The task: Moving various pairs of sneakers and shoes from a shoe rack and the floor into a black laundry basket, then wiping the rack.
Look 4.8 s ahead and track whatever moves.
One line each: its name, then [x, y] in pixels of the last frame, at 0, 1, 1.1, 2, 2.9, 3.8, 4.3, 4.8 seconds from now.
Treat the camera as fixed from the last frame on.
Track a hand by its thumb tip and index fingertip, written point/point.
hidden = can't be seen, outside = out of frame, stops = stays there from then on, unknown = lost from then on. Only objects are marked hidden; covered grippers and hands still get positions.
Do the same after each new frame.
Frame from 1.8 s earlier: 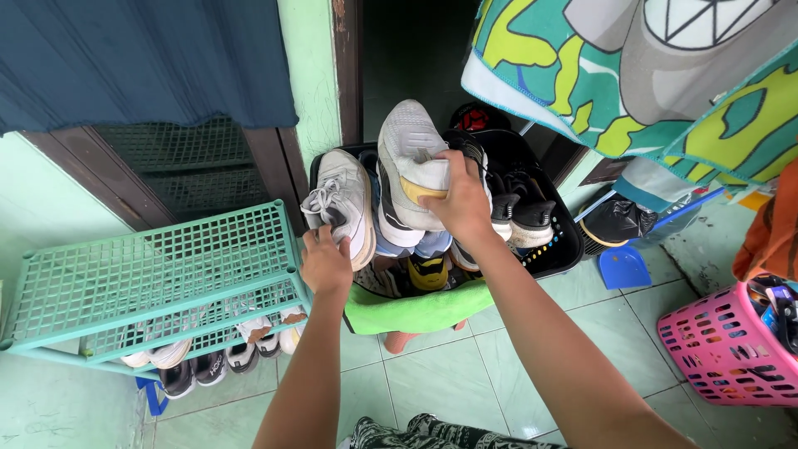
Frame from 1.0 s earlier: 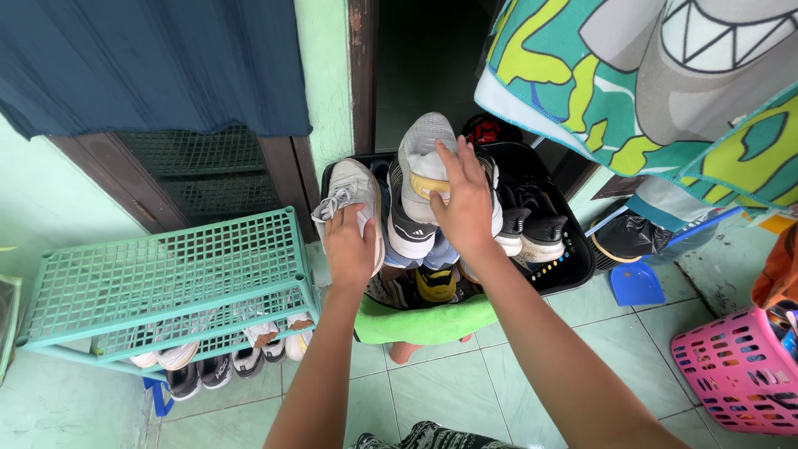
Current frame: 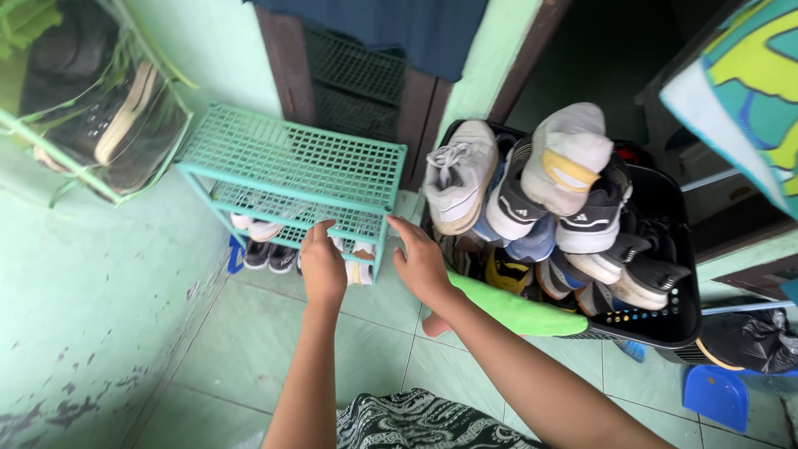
grey-white sneaker with cream sole: [264, 228] [264, 228] [264, 228] [264, 228] [264, 228] [264, 228] [282, 243] [284, 244]
left hand: [326, 242]/[329, 223] [187, 312]/[172, 291] [180, 315]/[163, 293] [183, 312]/[166, 294] [218, 271]/[206, 256] [237, 264]/[226, 247] [234, 255]/[231, 231] [241, 247]/[238, 228]
right hand: [400, 249]/[391, 214] [256, 302]/[241, 274] [250, 305]/[235, 276] [259, 302]/[244, 276] [253, 271]/[247, 247] [256, 267]/[253, 233] [265, 260]/[267, 250] [266, 260]/[268, 250]

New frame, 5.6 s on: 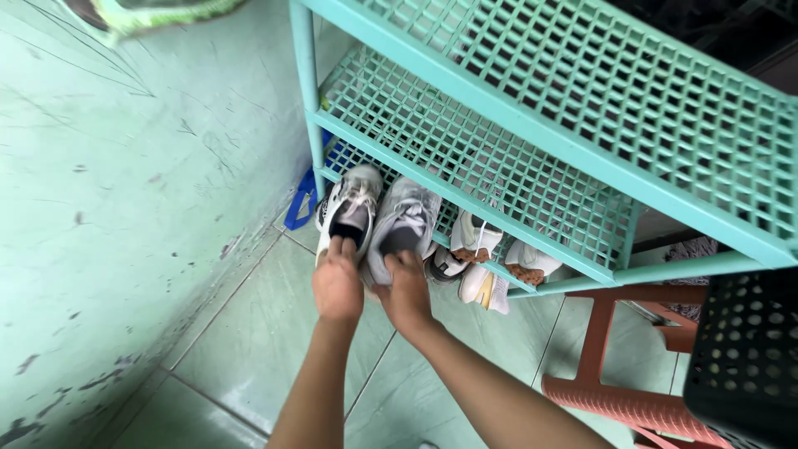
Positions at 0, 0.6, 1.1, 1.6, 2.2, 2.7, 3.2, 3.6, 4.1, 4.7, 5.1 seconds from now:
white sneaker with navy logo: [348, 215] [281, 334] hidden hidden hidden hidden hidden hidden hidden hidden hidden
grey-white sneaker with cream sole: [403, 224] [397, 358] hidden hidden hidden hidden outside outside stops
left hand: [350, 261]/[351, 251] [301, 427]/[296, 407] unknown
right hand: [377, 289]/[384, 264] outside/[382, 424] unknown

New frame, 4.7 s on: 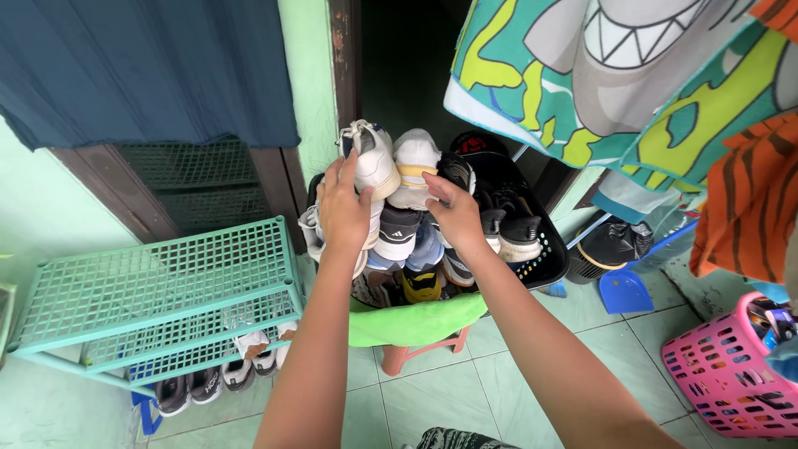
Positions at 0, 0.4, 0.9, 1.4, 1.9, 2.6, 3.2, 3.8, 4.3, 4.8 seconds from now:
green cleaning cloth: [416, 323] [416, 323] [416, 323] [403, 323] [416, 320] [284, 357] [195, 342] [221, 285] [248, 289] [248, 289]
left hand: [369, 191]/[352, 151] [326, 227]/[310, 205] [281, 271]/[270, 255] [372, 310]/[367, 295] [387, 323]/[382, 305] [251, 337]/[245, 333] [142, 323]/[135, 320] [167, 328]/[140, 339] [170, 334]/[177, 334] [175, 332]/[180, 333]
right hand: [427, 203]/[424, 174] [381, 228]/[375, 215] [341, 269]/[333, 258] [418, 303]/[420, 284] [436, 307]/[437, 302] [311, 306]/[315, 303] [224, 290]/[230, 283] [253, 288]/[266, 256] [281, 285]/[279, 298] [282, 294]/[277, 300]

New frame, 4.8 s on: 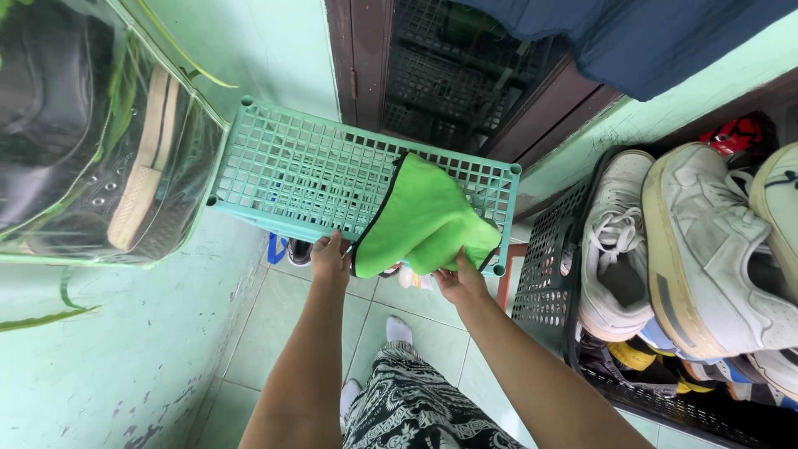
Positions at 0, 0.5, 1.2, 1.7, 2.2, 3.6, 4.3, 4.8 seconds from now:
green cleaning cloth: [424, 222] [424, 222] [418, 219] [413, 215] [415, 213] [419, 207] [403, 170] [387, 222]
left hand: [334, 231]/[338, 232] [350, 231]/[344, 228] [360, 231]/[351, 234] [368, 229]/[354, 231] [379, 237]/[364, 233] [384, 202]/[380, 200] [318, 223]/[312, 199] [332, 238]/[337, 209]
right hand: [461, 246]/[448, 246] [464, 243]/[452, 245] [501, 268]/[495, 267] [502, 268]/[498, 266] [499, 265]/[495, 264] [464, 226]/[468, 208] [411, 204]/[407, 176] [403, 255]/[387, 246]

